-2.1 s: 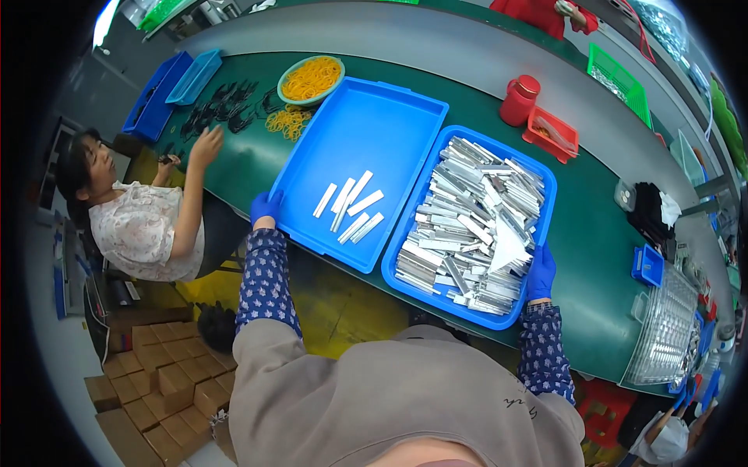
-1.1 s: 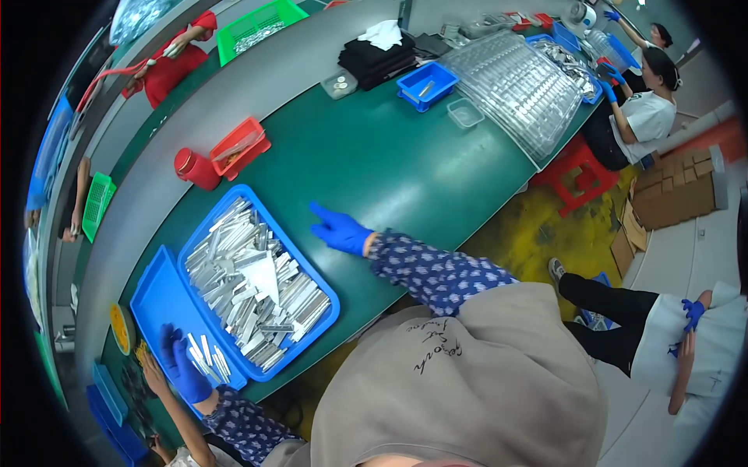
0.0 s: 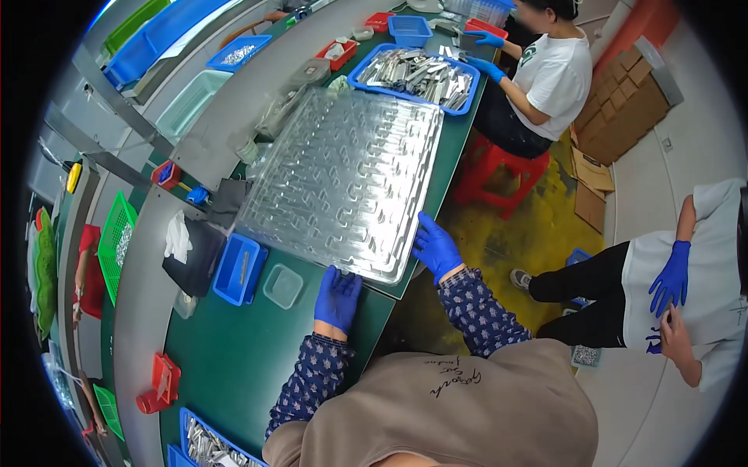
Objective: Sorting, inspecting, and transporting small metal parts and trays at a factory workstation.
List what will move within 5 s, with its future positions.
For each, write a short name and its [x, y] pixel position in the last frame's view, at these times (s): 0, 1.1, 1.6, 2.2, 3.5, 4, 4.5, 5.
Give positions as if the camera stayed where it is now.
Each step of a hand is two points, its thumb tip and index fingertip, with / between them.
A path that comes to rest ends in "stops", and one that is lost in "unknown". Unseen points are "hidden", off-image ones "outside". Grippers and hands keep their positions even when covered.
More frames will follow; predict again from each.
stack of clear molded plastic trays: [348, 181] [346, 178] [368, 198] [378, 223] [248, 453] [254, 439] [249, 441] [244, 446]
small blue plastic bin: [240, 269] [240, 269] [240, 269] [240, 269] [240, 269] [225, 280] [192, 312] [175, 327]
left hand: [330, 272]/[343, 268] [315, 247]/[334, 236] [328, 279]/[337, 268] [355, 294]/[349, 278] outside outside outside outside
right hand: [423, 217]/[414, 217] [424, 153]/[422, 157] [454, 182]/[449, 174] [484, 209]/[468, 203] [311, 419]/[301, 415] [246, 277]/[236, 272] [198, 312]/[198, 309] [173, 333]/[173, 331]

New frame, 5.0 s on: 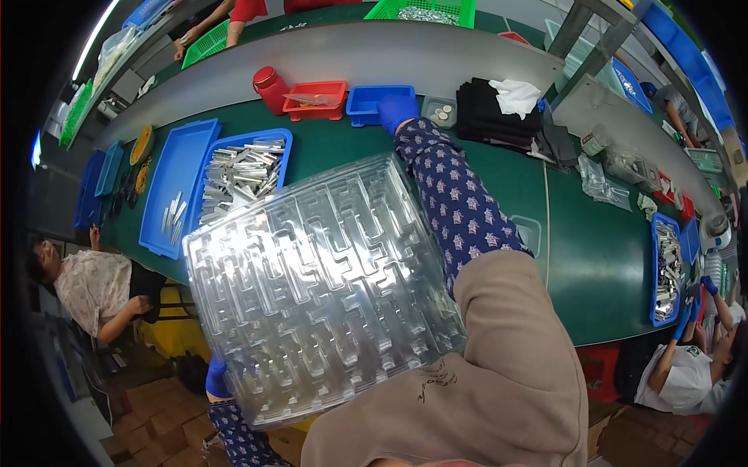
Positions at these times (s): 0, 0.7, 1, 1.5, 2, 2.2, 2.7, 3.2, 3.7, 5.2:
stack of clear molded plastic trays: [321, 290] [328, 283] [332, 279] [334, 274] [323, 300] [325, 298] [336, 300] [330, 305] [335, 297] [359, 284]
small blue plastic bin: [379, 105] [306, 107] stops
small clear plastic container: [526, 236] [493, 217] [426, 107] [378, 88] stops
left hand: [222, 363]/[232, 336] [213, 338]/[226, 319] [214, 336]/[227, 314] [209, 309]/[223, 291] [220, 259]/[234, 256] [230, 255]/[242, 250] [248, 264]/[258, 240] [247, 259]/[254, 233] [253, 256]/[262, 233] [239, 255]/[249, 243]
right hand: [385, 111]/[385, 110] [507, 214]/[510, 209] [445, 101]/[452, 88] [460, 270]/[481, 236] [404, 423]/[435, 411] [413, 422]/[446, 416] [446, 414]/[477, 420] [441, 421]/[476, 428] [436, 421]/[473, 429] [575, 449]/[599, 436]

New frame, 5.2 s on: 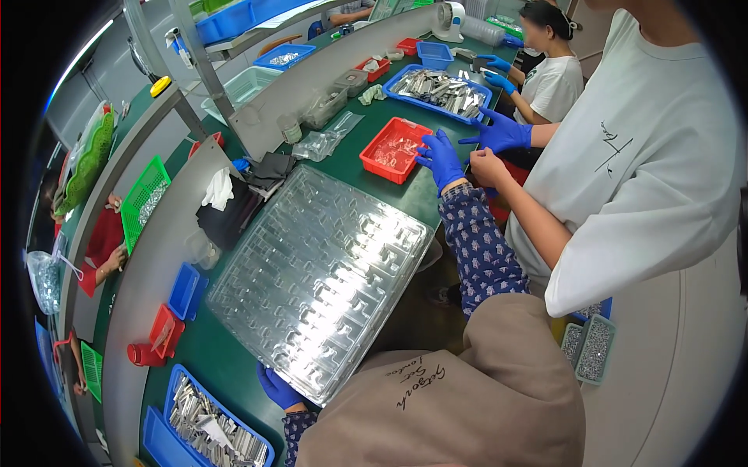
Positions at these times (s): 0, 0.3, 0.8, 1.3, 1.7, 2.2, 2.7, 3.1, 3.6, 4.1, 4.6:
right hand: [425, 137]/[437, 131] [420, 151]/[424, 141] [418, 182]/[421, 171] [412, 233]/[418, 209] [409, 238]/[409, 214] [431, 163]/[447, 151] [422, 190]/[420, 174] [426, 206]/[423, 190] [425, 222]/[424, 202] [411, 237]/[417, 219] [408, 242]/[411, 223]

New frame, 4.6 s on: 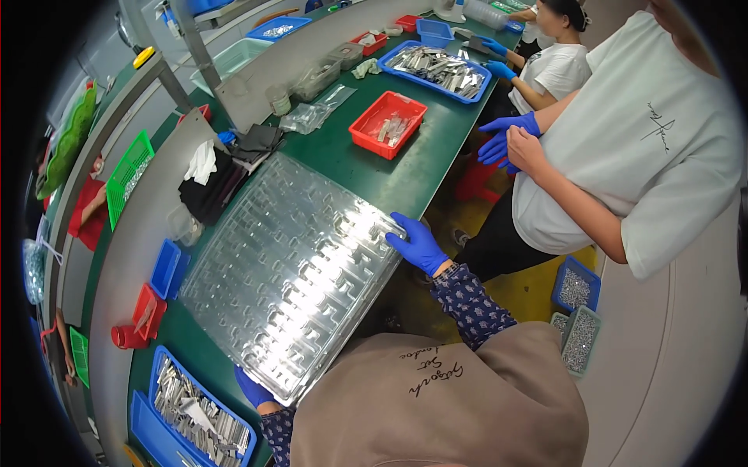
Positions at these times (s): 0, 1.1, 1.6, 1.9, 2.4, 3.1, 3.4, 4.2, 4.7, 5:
left hand: [237, 367]/[241, 354] [242, 371]/[244, 361] [246, 371]/[248, 362] [251, 368]/[250, 358] [253, 377]/[231, 370] [278, 415]/[278, 408] [275, 406]/[275, 402] [268, 402]/[273, 404] stops
right hand: [390, 237]/[396, 216] [402, 199]/[404, 179] [380, 202]/[365, 186] [379, 241]/[360, 223] [413, 343]/[365, 319] [368, 387]/[367, 382] [377, 370]/[371, 358] [384, 367]/[376, 356] stops

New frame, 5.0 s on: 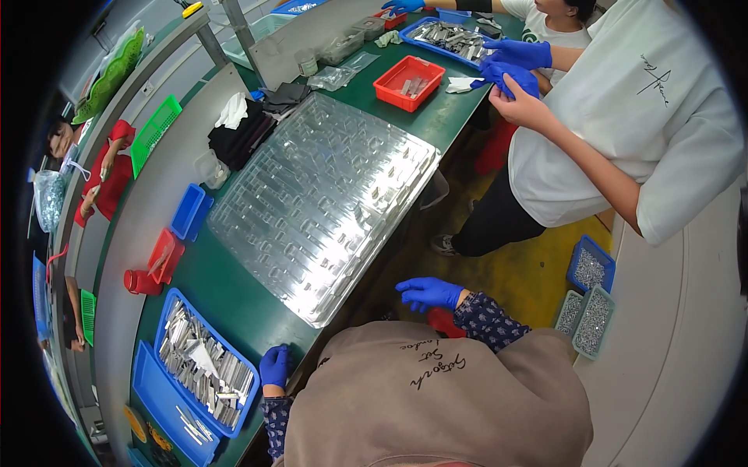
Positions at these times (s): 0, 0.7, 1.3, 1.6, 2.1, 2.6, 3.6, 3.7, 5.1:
right hand: [405, 296]/[399, 288] [406, 296]/[402, 284] [403, 293]/[397, 283] [404, 294]/[399, 284] [403, 296]/[398, 286] [404, 296]/[400, 286] [469, 257]/[455, 228] [469, 261]/[455, 232] [385, 89]/[381, 83]

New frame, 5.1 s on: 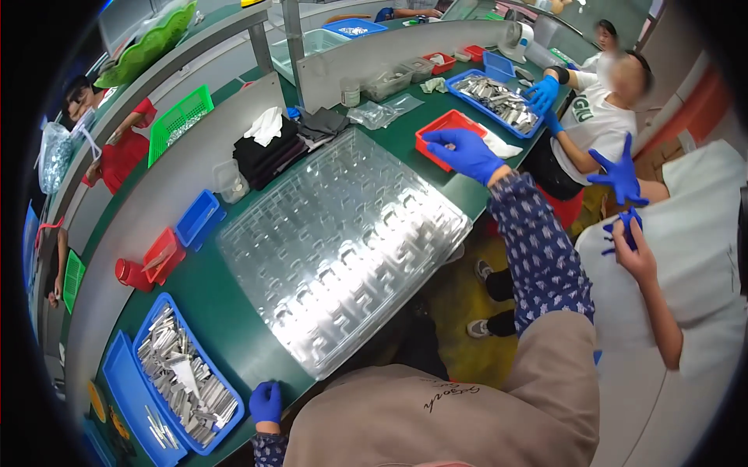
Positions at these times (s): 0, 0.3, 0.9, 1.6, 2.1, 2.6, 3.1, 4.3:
metal tweezers: hidden hidden hidden hidden hidden hidden [396, 60] [486, 176]
left hand: [276, 382]/[274, 384] [274, 399]/[272, 403] [296, 417]/[277, 413] [292, 429]/[279, 430] [287, 429]/[280, 424] [280, 437]/[280, 426] [297, 418]/[284, 416] [259, 385]/[257, 390]
right hand: [433, 148]/[429, 140] [428, 98]/[427, 96] [390, 76]/[389, 77] [379, 95]/[377, 95] [388, 92]/[383, 92] [384, 79]/[381, 78] [396, 44]/[389, 45] [495, 198]/[499, 171]

